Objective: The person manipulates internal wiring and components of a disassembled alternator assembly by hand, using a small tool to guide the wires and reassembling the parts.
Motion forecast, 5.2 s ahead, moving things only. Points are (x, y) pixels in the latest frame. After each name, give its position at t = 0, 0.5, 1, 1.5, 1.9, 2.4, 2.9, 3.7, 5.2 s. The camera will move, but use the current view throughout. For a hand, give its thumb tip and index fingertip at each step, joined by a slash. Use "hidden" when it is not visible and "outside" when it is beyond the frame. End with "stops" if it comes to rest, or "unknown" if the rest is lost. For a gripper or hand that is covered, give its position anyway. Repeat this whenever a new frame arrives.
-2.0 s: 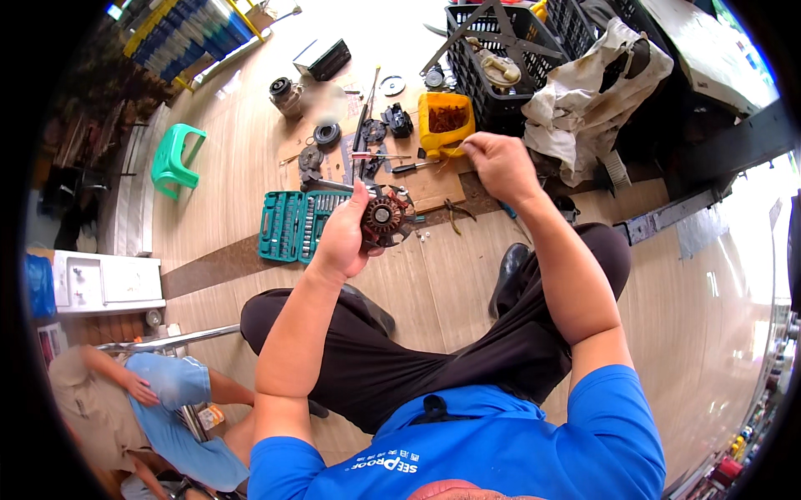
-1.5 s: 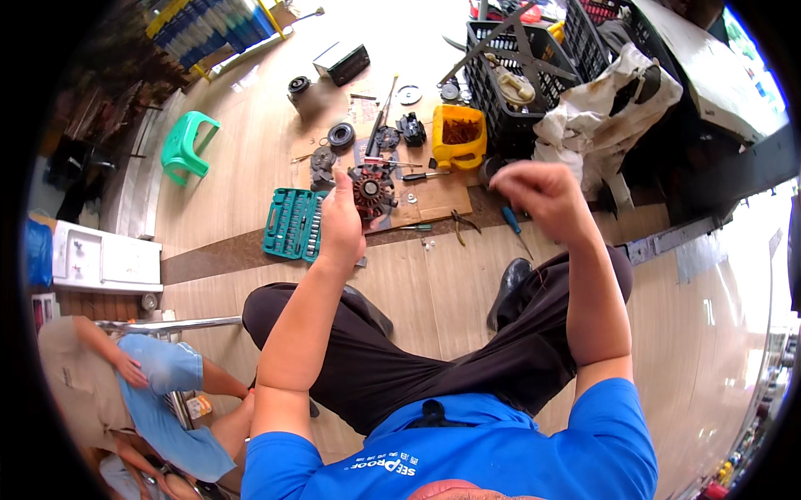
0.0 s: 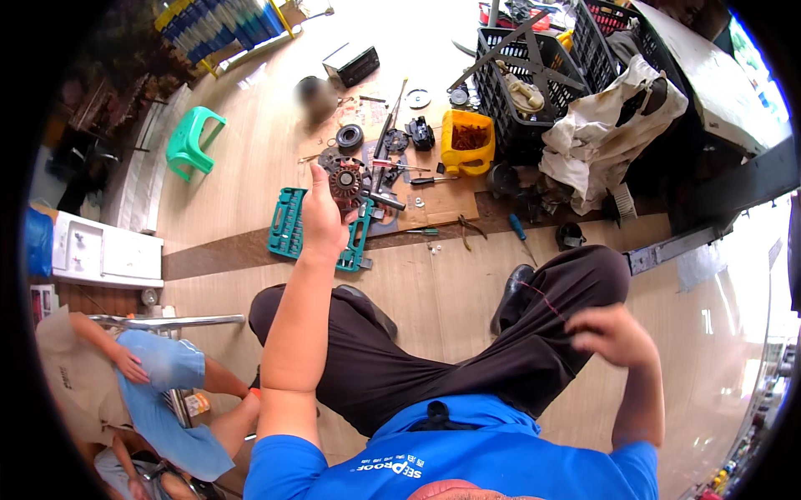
round alternator core with copper windings: (347, 180) (337, 191) (371, 190) (392, 213) (411, 213) (386, 202) (402, 209) (324, 176) (315, 188)
thin copper wire: (543, 299) (503, 359) (480, 324) (421, 235) (452, 212) (433, 221) (496, 175) (445, 211) (518, 162)
left hand: (317, 162)/(351, 167) (317, 172)/(346, 170) (347, 167)/(377, 170) (359, 182)/(402, 194) (384, 176)/(418, 198) (357, 175)/(395, 182) (379, 170)/(411, 193) (292, 168)/(332, 165) (280, 161)/(329, 175)
right hand: (580, 338)/(577, 327) (588, 448)/(593, 445) (595, 247)/(596, 230) (429, 224)/(423, 240) (467, 199)/(462, 218) (453, 216)/(454, 221) (517, 163)/(515, 161) (476, 212)/(475, 216) (537, 168)/(533, 163)

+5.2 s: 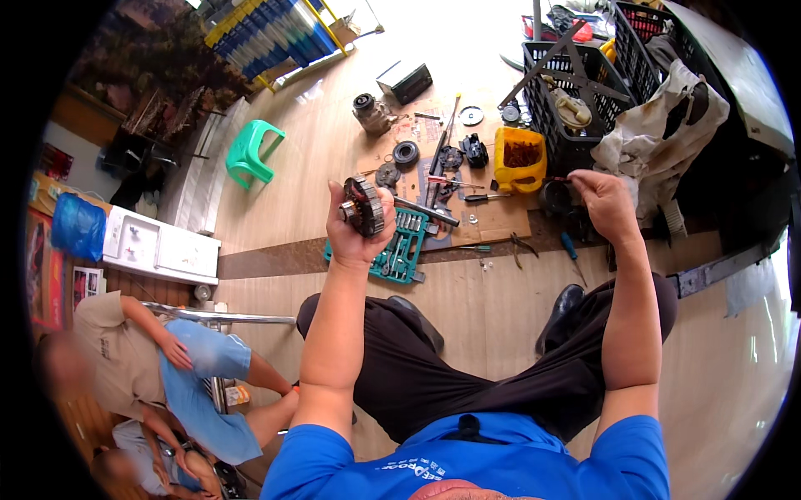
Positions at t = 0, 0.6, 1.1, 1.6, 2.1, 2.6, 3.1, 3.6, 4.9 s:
round alternator core with copper windings: (362, 206) (449, 234) (445, 235) (450, 246) (460, 252) (466, 233) (446, 209) (432, 208) (434, 222)
thin copper wire: (557, 181) (474, 246) (475, 246) (483, 247) (486, 245) (482, 233) (480, 233) (501, 201) hidden
left hand: (329, 182)/(375, 195) (426, 194)/(455, 218) (428, 196)/(456, 220) (441, 205)/(459, 233) (461, 222)/(465, 242) (445, 206)/(472, 218) (450, 218)/(441, 193) (430, 206)/(426, 190) (437, 229)/(429, 203)
right hand: (575, 186)/(572, 182) (471, 263)/(466, 244) (483, 249)/(479, 251) (493, 251)/(490, 254) (486, 247)/(484, 257) (488, 233)/(480, 236) (494, 232)/(487, 236) (510, 209)/(509, 216) (520, 262)/(530, 249)

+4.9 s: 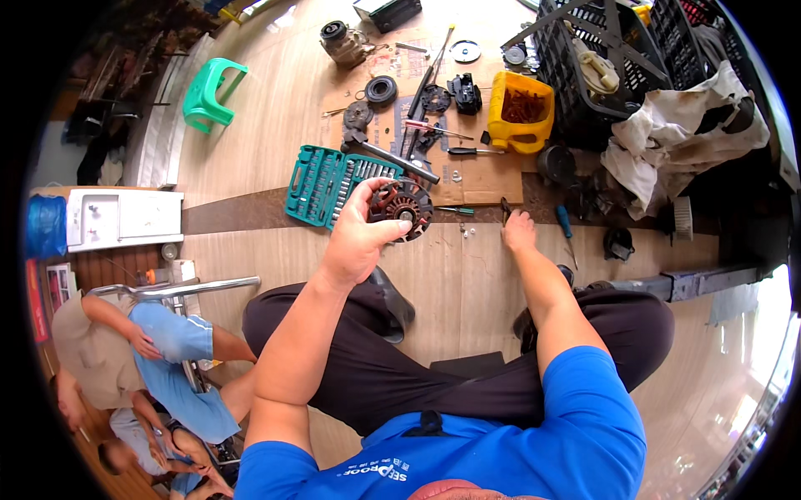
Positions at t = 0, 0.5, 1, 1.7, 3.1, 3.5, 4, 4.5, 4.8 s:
round alternator core with copper windings: (403, 211) (387, 208) (396, 214) (406, 208) (408, 210) (390, 196) (369, 196) (371, 184) (371, 185)
thin copper wire: hidden hidden hidden (475, 394) (475, 394) (475, 394) (475, 394) (475, 394) (470, 413)
dark metal cutting pliers: (506, 210) (491, 159) (524, 185) (469, 235) (455, 240) (502, 204) (518, 217) (530, 221) (530, 221)
left hand: (406, 224)/(397, 182) (381, 212)/(385, 175) (388, 212)/(400, 185) (403, 202)/(408, 190) (404, 204)/(407, 191) (383, 191)/(390, 169) (357, 190)/(368, 183) (362, 177)/(377, 168) (354, 173)/(370, 169)
right hand: (505, 227)/(518, 214) (505, 168)/(481, 153) (564, 197)/(504, 185) (476, 245)/(490, 211) (465, 238)/(484, 221) (502, 214)/(518, 205) (512, 233)/(526, 215) (423, 359)/(442, 363) (467, 430)/(473, 412)

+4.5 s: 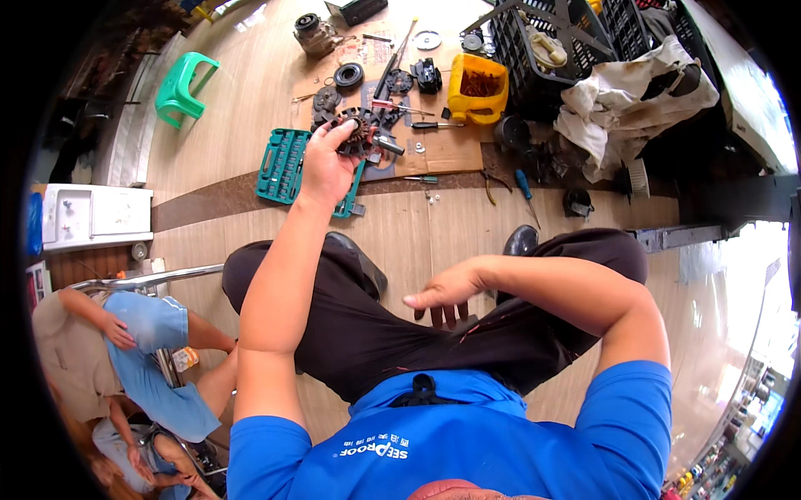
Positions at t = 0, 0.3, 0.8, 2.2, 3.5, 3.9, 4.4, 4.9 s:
round alternator core with copper windings: (353, 132) (352, 142) (349, 173) hidden (376, 183) stops
thin copper wire: (466, 334) (457, 352) (433, 312) (402, 115) (408, 143) (408, 153) (409, 161) (419, 168)
left hand: (346, 125)/(359, 119) (335, 131)/(349, 128) (341, 167)/(344, 165) (362, 88)/(380, 88) (368, 74)/(396, 68) (376, 75)/(405, 72) (383, 82)/(414, 89) (414, 115)/(427, 129)
right hand: (404, 300)/(421, 314) (457, 369)/(459, 355) (453, 323)/(452, 314) (431, 214)/(432, 200) (415, 159)/(411, 162) (413, 161)/(416, 174) (413, 163)/(413, 171) (425, 169)/(436, 181)

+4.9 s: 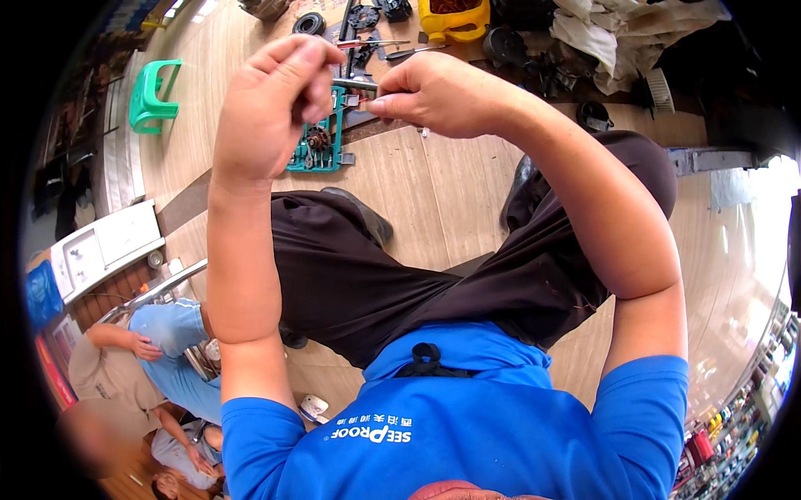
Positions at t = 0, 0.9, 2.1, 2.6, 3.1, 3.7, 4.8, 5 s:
thin copper wire: (357, 106) (356, 75) (378, 92) (355, 95) (389, 112) (367, 98) stops
left hand: (315, 48)/(342, 58) (342, 44)/(367, 37) (364, 96)/(368, 98) (299, 44)/(340, 41) (380, 127)/(378, 134) (325, 62)/(354, 55) (341, 68)/(362, 69) (328, 64)/(349, 59)
right hand: (367, 106)/(390, 116) (367, 77)/(366, 95) (385, 86)/(396, 105) (361, 103)/(368, 122) (391, 105)/(411, 121) (370, 105)/(379, 124) (368, 99)/(365, 115) (365, 120)/(364, 132)

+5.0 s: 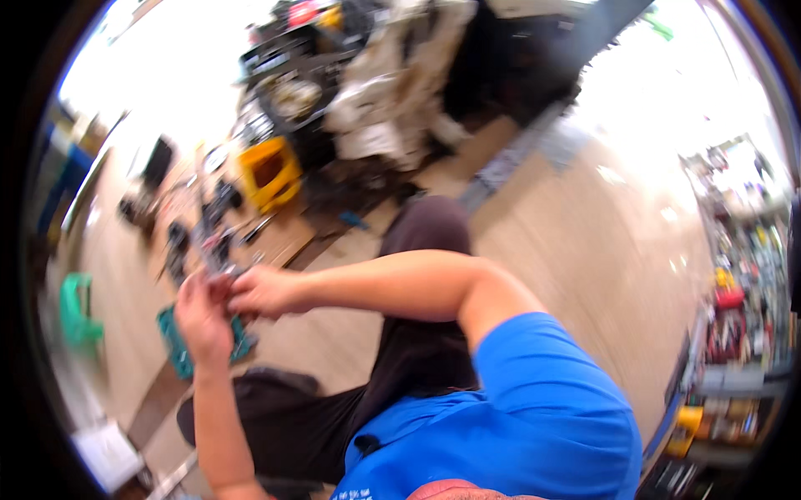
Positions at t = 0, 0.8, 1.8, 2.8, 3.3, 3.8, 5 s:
thin copper wire: (224, 295) (224, 287) (210, 293) (211, 276) (209, 286) stops
left hand: (193, 279)/(203, 271) (226, 290)/(236, 302) (188, 279)/(199, 280) (209, 278)/(220, 280) (187, 281)/(198, 271) (202, 284)/(213, 294) (182, 280)/(194, 271)
right hand: (230, 308)/(234, 316) (232, 288)/(243, 296) (227, 310)/(235, 310) (218, 281)/(224, 294) (219, 295)/(224, 306) (228, 297)/(242, 301) (223, 300)/(226, 306)

